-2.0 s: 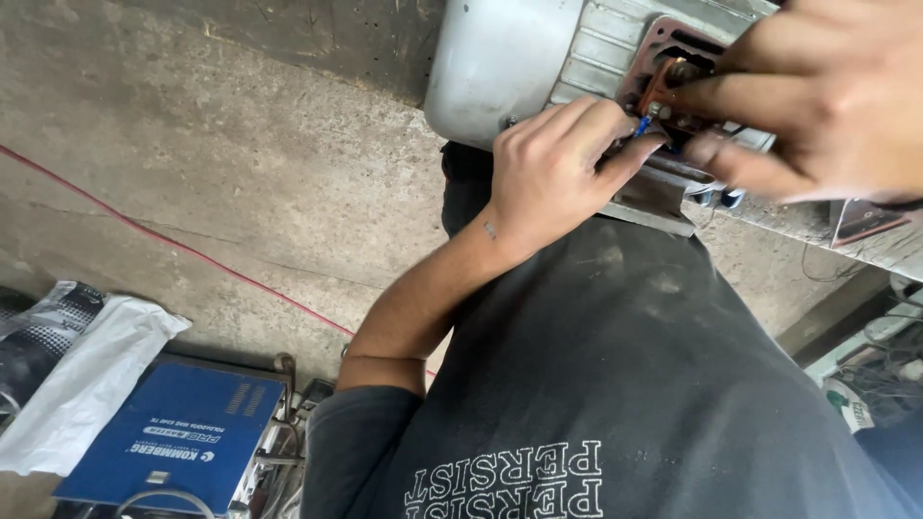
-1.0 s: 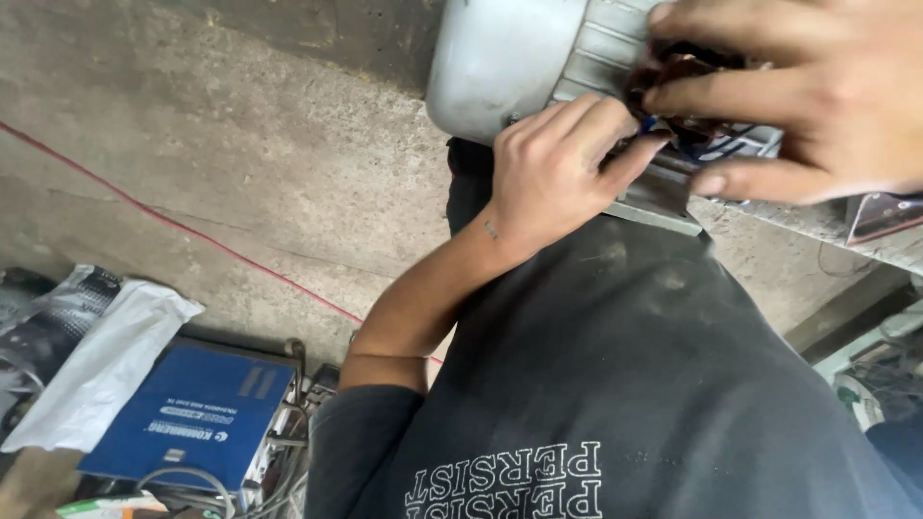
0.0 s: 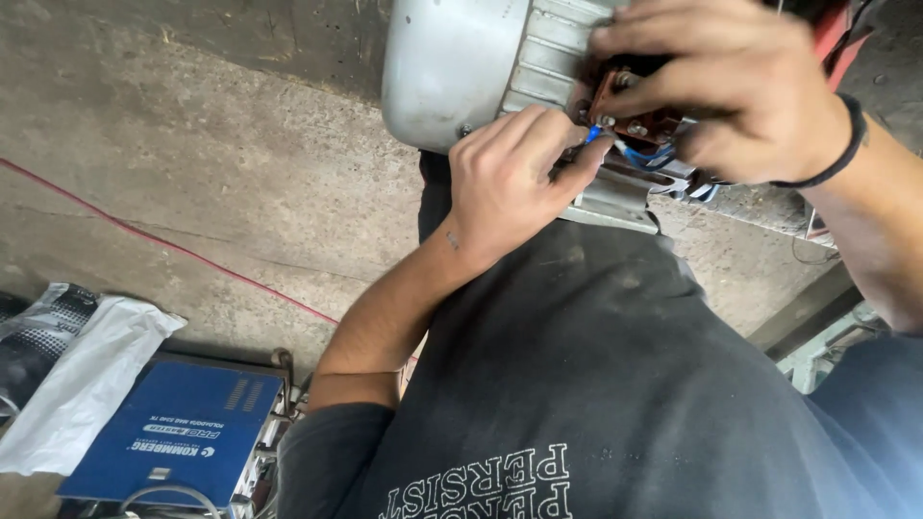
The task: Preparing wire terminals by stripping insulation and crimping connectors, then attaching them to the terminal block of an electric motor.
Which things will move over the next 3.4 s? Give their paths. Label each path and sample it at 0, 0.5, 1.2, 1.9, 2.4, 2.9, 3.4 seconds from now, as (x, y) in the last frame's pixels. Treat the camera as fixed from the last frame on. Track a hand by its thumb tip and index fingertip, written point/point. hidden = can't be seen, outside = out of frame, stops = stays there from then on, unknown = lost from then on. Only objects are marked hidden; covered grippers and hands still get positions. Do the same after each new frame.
blue wire with ring terminal: (593, 134) (592, 136) (590, 138) (591, 145) (584, 156) (584, 163) hidden
left hand: (612, 136)/(565, 150) (611, 140)/(566, 151) (606, 141)/(560, 155) (607, 150)/(560, 156) (604, 171)/(560, 161) (600, 177)/(554, 166) (598, 161)/(565, 162)
right hand: (693, 116)/(638, 116) (716, 159)/(644, 115) (707, 181)/(630, 114) (603, 147)/(600, 116) (616, 111)/(630, 110) (615, 130)/(592, 106) (637, 113)/(625, 104)

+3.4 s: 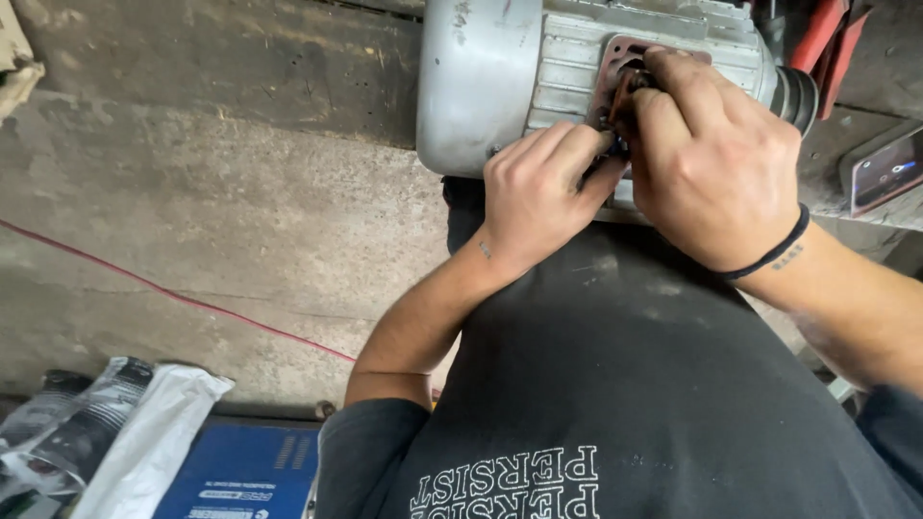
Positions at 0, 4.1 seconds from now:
reddish-brown terminal block: (626, 95) (679, 117)
left hand: (626, 149)/(594, 156) (624, 115)/(640, 128)
right hand: (657, 98)/(643, 92) (818, 207)/(769, 180)

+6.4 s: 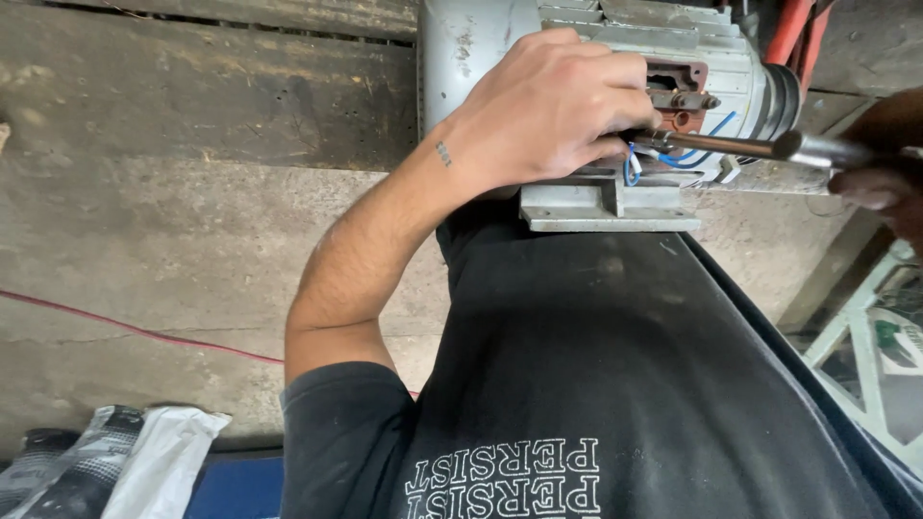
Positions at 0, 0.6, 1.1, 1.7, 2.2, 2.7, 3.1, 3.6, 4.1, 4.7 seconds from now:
T-handle socket wrench: (757, 147) (718, 165) (844, 178) outside outside stops
reddish-brown terminal block: (678, 110) (686, 116) (715, 98) (637, 109) stops
left hand: (623, 156)/(638, 121) (637, 153)/(659, 120) (695, 127)/(690, 123) (731, 281)/(730, 233) (836, 246)/(825, 235) (820, 244)/(814, 229) (862, 205)/(860, 188) (852, 214)/(847, 217) stops
right hand: (848, 177)/(831, 166) (769, 188)/(779, 192) unknown

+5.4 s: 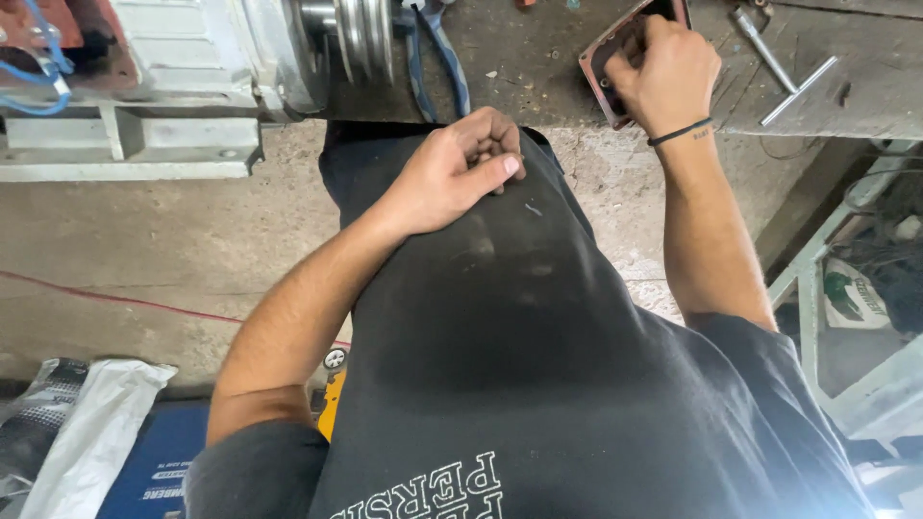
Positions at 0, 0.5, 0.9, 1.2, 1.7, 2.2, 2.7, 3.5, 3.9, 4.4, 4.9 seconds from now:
reddish-brown terminal block: (32, 22) (32, 22) (32, 22) (32, 22) (32, 22) (32, 22) (32, 22) (32, 22) (32, 22) (8, 24) outside
blue wire with ring terminal: (26, 107) (26, 107) (26, 107) (26, 107) outside outside outside outside outside outside hidden
blue lead wire with white sleeve: (52, 46) (52, 46) (52, 46) (52, 46) (28, 67) (4, 87) (30, 85) (20, 7) (17, 5) outside outside
left hand: (515, 160)/(514, 160) outside outside outside outside outside outside outside outside outside outside
right hand: (616, 55)/(644, 53) (656, 42)/(668, 36) unknown

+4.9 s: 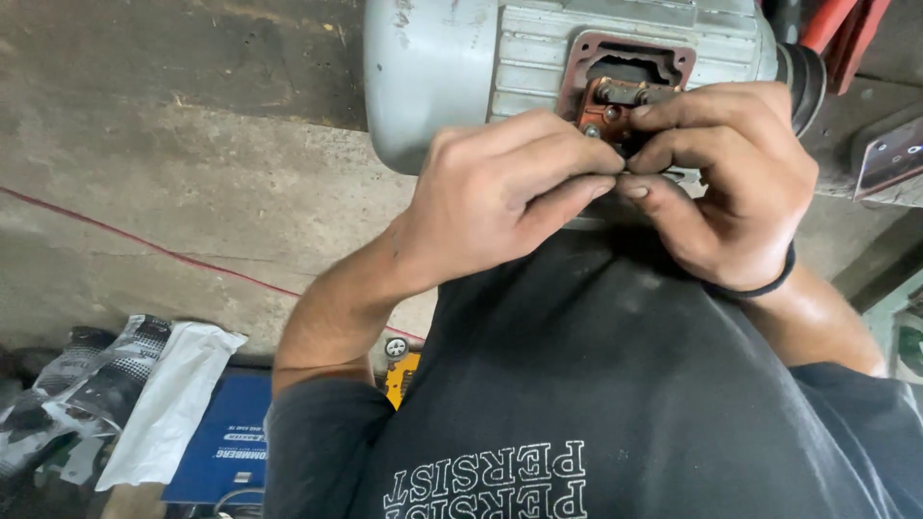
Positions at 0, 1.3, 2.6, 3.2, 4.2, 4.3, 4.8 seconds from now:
reddish-brown terminal block: (613, 110) (597, 103) (633, 70) (633, 70) (638, 85) (638, 86) (626, 83)
blue wire with ring terminal: hidden (582, 169) (604, 130) (604, 130) (613, 151) (613, 151) (609, 158)
left hand: (607, 175)/(613, 167) (574, 145)/(582, 132) outside outside (608, 137)/(610, 95) (602, 128)/(608, 91) (601, 132)/(599, 96)
right hand: (627, 176)/(644, 165) (598, 155)/(605, 124) (870, 153)/(885, 149) outside (622, 114)/(654, 89) (623, 112)/(645, 94) (605, 111)/(654, 105)

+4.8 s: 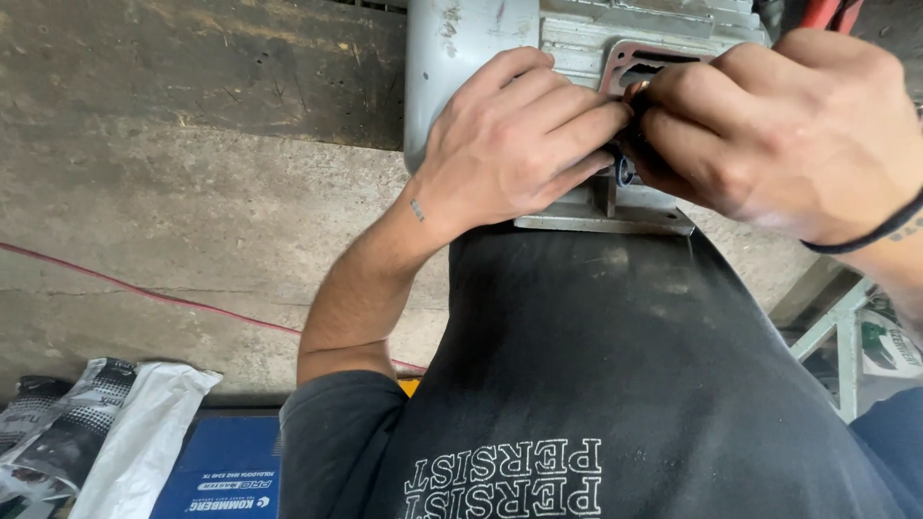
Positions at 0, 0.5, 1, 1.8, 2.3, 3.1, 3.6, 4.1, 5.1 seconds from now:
blue-handled cutting pliers: (765, 140) (765, 140) (765, 140) (765, 140) (765, 140) (765, 140) (765, 140) (765, 140) (872, 257)
reddish-brown terminal block: (636, 98) (658, 112) (658, 110) (662, 113) (661, 113) (674, 117) stops
blue lead wire with white sleeve: (690, 149) (690, 149) (690, 149) (690, 149) (690, 149) (690, 149) (696, 146) (628, 155) (662, 161)
left hand: (620, 142)/(618, 109) (623, 139)/(617, 113) (624, 135)/(616, 113) (624, 131)/(608, 118) (622, 132)/(610, 117) (640, 139)/(635, 117) (736, 170)/(718, 119) (672, 220)/(639, 217) (644, 201)/(643, 163)
right hand: (620, 123)/(664, 117) (645, 171)/(684, 108) (645, 208)/(668, 112) (708, 205)/(698, 122) (692, 200)/(695, 115) (717, 196)/(746, 96) (833, 191)/(819, 192) (803, 174)/(804, 168) (862, 283)/(890, 223)

